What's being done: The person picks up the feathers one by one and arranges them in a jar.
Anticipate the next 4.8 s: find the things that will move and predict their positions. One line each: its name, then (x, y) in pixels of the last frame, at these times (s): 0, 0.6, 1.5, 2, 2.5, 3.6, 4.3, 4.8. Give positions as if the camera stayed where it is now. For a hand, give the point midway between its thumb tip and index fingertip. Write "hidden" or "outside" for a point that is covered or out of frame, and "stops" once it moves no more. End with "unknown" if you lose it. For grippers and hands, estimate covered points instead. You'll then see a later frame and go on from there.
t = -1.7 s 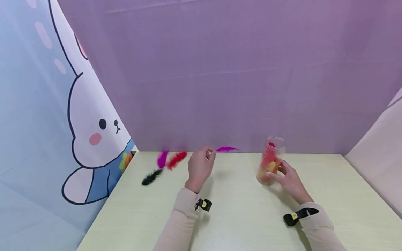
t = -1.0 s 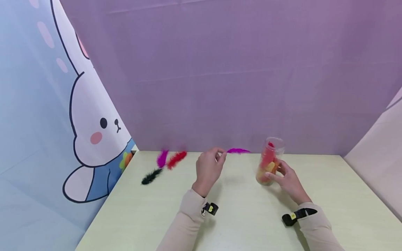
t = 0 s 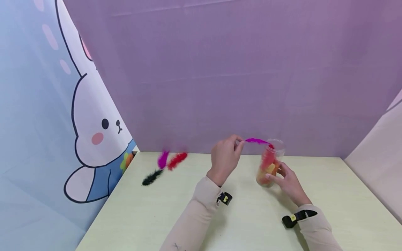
magenta feather: (258, 141) (265, 142) (272, 145) (272, 157) stops
left hand: (243, 142) (251, 140) (264, 143) (266, 143) (252, 154) (186, 166) (149, 174) (140, 184)

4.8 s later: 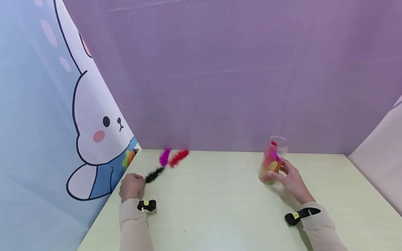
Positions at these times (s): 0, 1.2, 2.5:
black feather: (154, 175) (154, 171) (176, 159)
left hand: (141, 181) (140, 182) (162, 159)

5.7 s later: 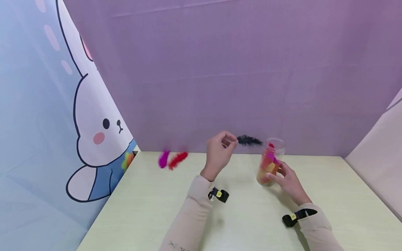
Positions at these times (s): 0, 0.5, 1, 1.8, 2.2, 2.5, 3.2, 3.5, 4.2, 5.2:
black feather: (249, 140) (263, 140) (270, 143) (275, 147) (275, 150) (274, 150) stops
left hand: (236, 140) (250, 139) (258, 139) (268, 142) (267, 141) (267, 143) (269, 146) (266, 145) (221, 158) (169, 167)

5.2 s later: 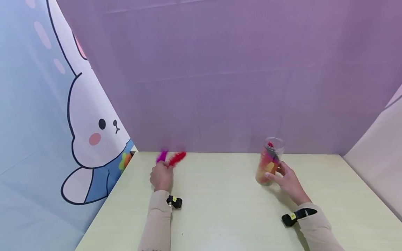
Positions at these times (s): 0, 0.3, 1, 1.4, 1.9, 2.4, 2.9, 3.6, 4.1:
red feather: (177, 159) (177, 159) (177, 158) (179, 157) (183, 161) (188, 158) (197, 157) (201, 156) (210, 157)
left hand: (167, 167) (167, 171) (168, 171) (171, 161) (177, 155) (181, 151) (188, 149) (195, 149) (201, 149)

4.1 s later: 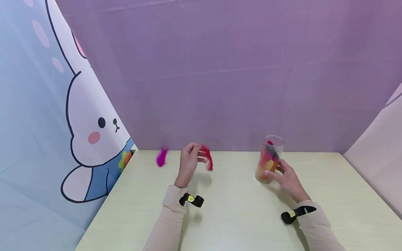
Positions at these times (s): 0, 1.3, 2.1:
red feather: (208, 155) (235, 141) (257, 132)
left hand: (200, 148) (223, 134) (240, 123)

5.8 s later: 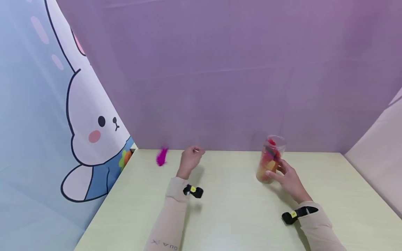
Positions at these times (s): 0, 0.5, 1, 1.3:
left hand: (202, 151) (167, 163) (160, 166) (161, 165)

